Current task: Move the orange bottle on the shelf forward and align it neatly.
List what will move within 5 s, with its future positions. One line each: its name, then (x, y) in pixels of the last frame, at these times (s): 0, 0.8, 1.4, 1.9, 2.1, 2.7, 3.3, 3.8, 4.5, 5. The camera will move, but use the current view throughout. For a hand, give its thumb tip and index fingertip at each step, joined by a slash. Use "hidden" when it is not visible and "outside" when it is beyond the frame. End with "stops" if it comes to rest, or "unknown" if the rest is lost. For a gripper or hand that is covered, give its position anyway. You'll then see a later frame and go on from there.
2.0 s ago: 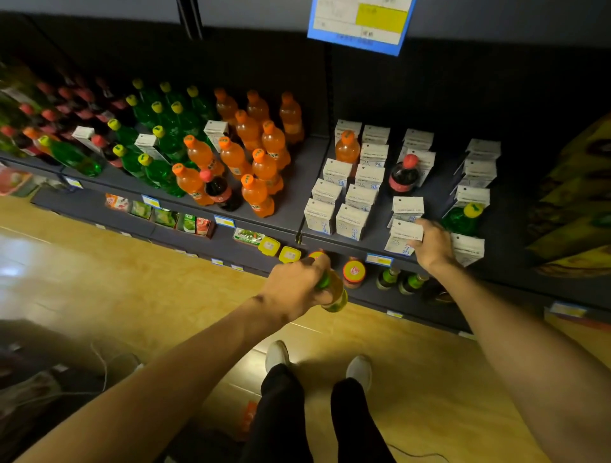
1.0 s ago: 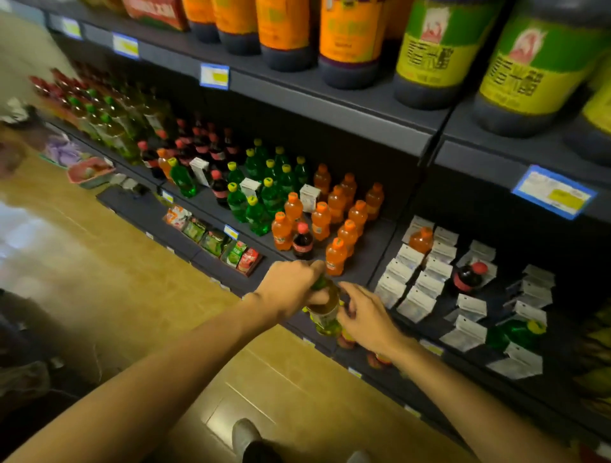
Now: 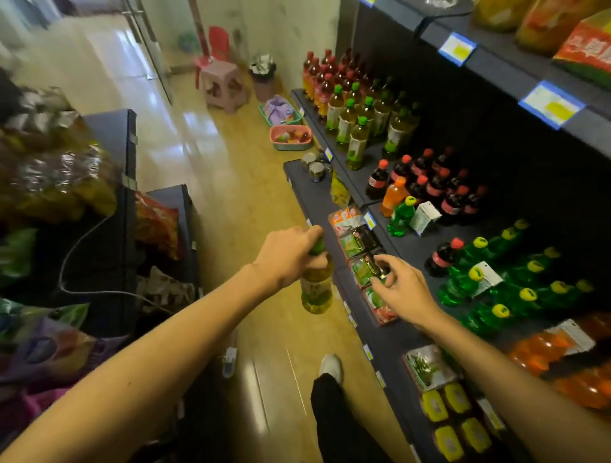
green-capped tea bottle: (316, 282) (280, 163) (299, 111) (344, 105) (352, 105) (398, 107) (383, 132) (380, 134) stops
left hand: (327, 252)/(316, 235) (287, 134)/(281, 128) (305, 88)/(304, 82) (346, 82)/(350, 77) (359, 79)/(370, 71) (347, 77)/(353, 76) (337, 86)/(342, 85) (336, 90)/(341, 88) (349, 112)/(359, 115) (376, 159)/(382, 162)
right hand: (371, 277)/(374, 256) (307, 153)/(307, 145) (309, 111)/(319, 103) (332, 95)/(351, 86) (341, 87)/(362, 87) (385, 90)/(402, 89) (372, 122)/(390, 116) (369, 125)/(386, 118) (397, 132)/(407, 134) (415, 183)/(424, 184)

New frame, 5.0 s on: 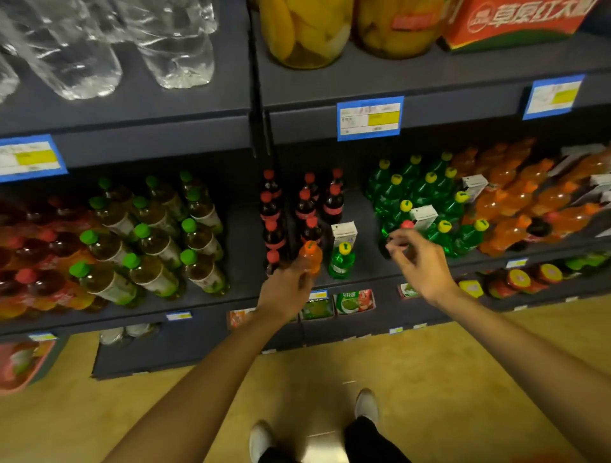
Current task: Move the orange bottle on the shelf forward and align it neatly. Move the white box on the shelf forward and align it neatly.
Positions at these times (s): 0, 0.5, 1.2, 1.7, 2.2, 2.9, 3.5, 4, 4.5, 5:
green soda bottle with yellow cap: (342, 261) (342, 261) (347, 263) (354, 292) (381, 298) (380, 279) (359, 303) (330, 316) (377, 290) (410, 257)
cola bottle with red cap: (399, 237) (399, 237) (399, 237) (399, 237) (399, 237) (402, 238) (368, 258) (344, 262) stops
left hand: (308, 274)/(311, 267) (343, 254)/(344, 235) (346, 257)/(344, 243) (363, 283)/(348, 269) (392, 290)/(374, 275) (390, 270)/(377, 267) (372, 298)/(350, 287) (336, 309)/(319, 293) (385, 283)/(372, 267) (425, 248)/(411, 238)
right hand: (389, 247)/(391, 237) (402, 237)/(401, 228) (440, 251)/(439, 250) (434, 272)/(434, 271) (434, 231)/(435, 222) (408, 235)/(403, 220) (374, 248)/(369, 236) (352, 254)/(346, 243) (412, 250)/(407, 241) (487, 284)/(486, 275)

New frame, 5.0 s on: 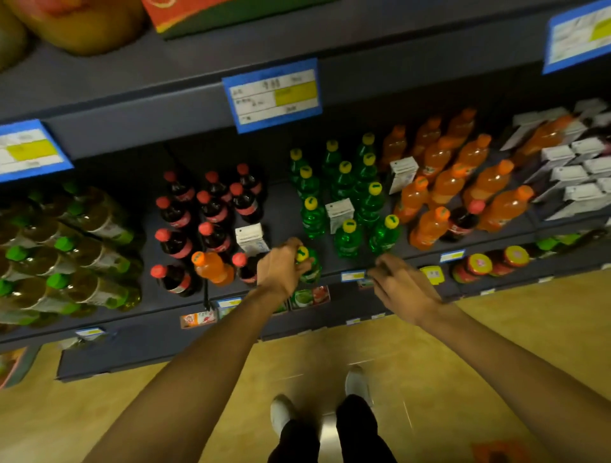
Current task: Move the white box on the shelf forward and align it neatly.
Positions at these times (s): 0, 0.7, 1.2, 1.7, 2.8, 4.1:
green soda bottle with yellow cap: (307, 264) (322, 247) stops
orange soda bottle: (213, 267) (213, 267) (213, 267) (213, 267) (211, 276) (454, 338)
left hand: (311, 257)/(301, 245) (329, 238)/(318, 236) (321, 249)/(308, 230) (217, 259)/(209, 256) (203, 277)/(205, 256) (475, 312)/(451, 305)
right hand: (381, 294)/(379, 285) (401, 281)/(398, 271) (381, 284)/(379, 275) (291, 267)/(285, 252) (236, 268)/(235, 254) (578, 320)/(569, 307)

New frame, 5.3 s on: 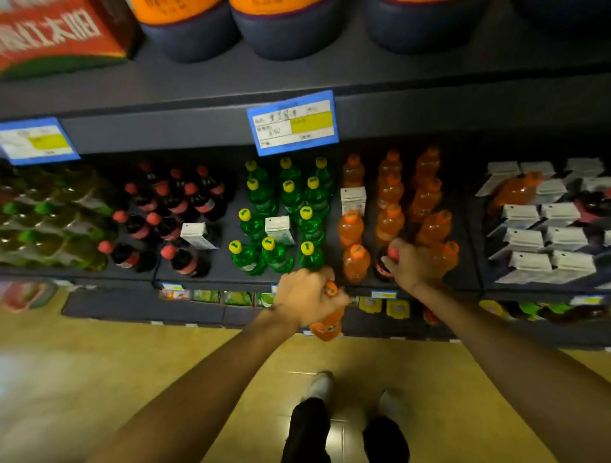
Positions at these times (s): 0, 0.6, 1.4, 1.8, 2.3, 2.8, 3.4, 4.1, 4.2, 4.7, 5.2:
orange soda bottle: (327, 315) (368, 298) (394, 265) (398, 264) (395, 258) stops
cola bottle with red cap: (388, 263) (403, 265) (477, 304) (468, 300) (422, 288) (272, 321) (129, 339) (109, 272) (116, 271) (140, 258) (147, 259)
left hand: (345, 290)/(331, 280) (385, 283)/(366, 275) (408, 250)/(392, 249) (417, 250)/(395, 239) (376, 268)/(360, 261) (212, 336)/(203, 331) (33, 396)/(33, 396) (45, 308)/(53, 307) (53, 298)/(61, 297) (68, 282)/(76, 282) (67, 279)/(74, 279)
right hand: (381, 256)/(390, 253) (403, 260)/(414, 255) (479, 302)/(495, 292) (468, 300)/(483, 289) (418, 287)/(427, 278) (254, 305)/(271, 304) (108, 318)/(126, 328) (84, 273)/(93, 260) (92, 270)/(103, 256) (131, 255)/(128, 250) (137, 252)/(136, 241)

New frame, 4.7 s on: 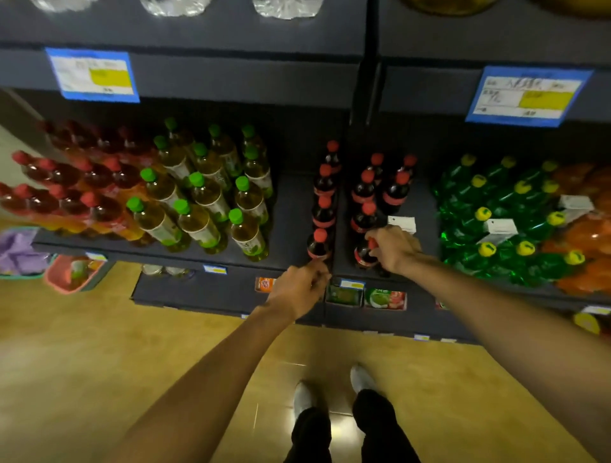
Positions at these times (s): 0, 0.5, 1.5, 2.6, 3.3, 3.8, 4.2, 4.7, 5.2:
cola bottle with red cap: (367, 252) (354, 252) (353, 249) (353, 249) (353, 249) (353, 249) (353, 249) (353, 249) hidden
small white box: (402, 225) (402, 225) (402, 225) (402, 225) (405, 228) (480, 221) outside outside outside
left hand: (325, 274)/(325, 275) (322, 271)/(324, 271) (402, 284)/(399, 286) (405, 256)/(405, 255) (387, 255)/(385, 254) (441, 253)/(438, 254) (590, 304)/(581, 307) outside outside
right hand: (381, 249)/(366, 242) (365, 244)/(351, 231) (461, 269)/(468, 258) (422, 230)/(424, 216) (408, 227)/(409, 212) (489, 225)/(499, 208) outside outside outside

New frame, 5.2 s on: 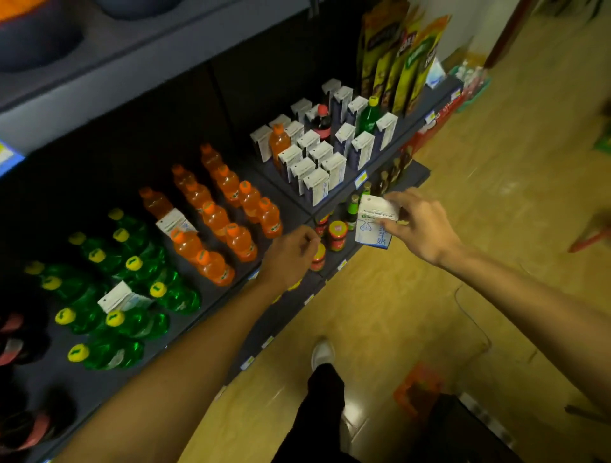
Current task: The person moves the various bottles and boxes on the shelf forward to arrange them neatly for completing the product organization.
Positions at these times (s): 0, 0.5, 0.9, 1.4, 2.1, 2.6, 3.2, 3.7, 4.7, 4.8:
small white box: (376, 221) (363, 156) (372, 121) (375, 100) (380, 92) (356, 81) (328, 120) (328, 130) (343, 113) (343, 113)
cola bottle with red cap: (322, 122) (322, 122) (322, 122) (322, 122) (328, 110) (337, 91) (354, 122) (359, 126) (371, 126) (374, 130)
left hand: (315, 240)/(316, 242) (317, 175)/(316, 179) (329, 138)/(330, 139) (335, 107)/(327, 106) (331, 108)/(325, 103) (340, 70)/(329, 68) (357, 101)/(344, 99) (362, 106)/(349, 105) (377, 110)/(365, 106) (381, 114)/(368, 109)
right hand: (383, 221)/(385, 197) (368, 154)/(370, 136) (376, 120)/(372, 104) (379, 98)/(372, 84) (384, 91)/(379, 79) (360, 82)/(353, 67) (333, 119)/(323, 107) (335, 132)/(323, 122) (346, 98)/(341, 89) (349, 95)/(343, 87)

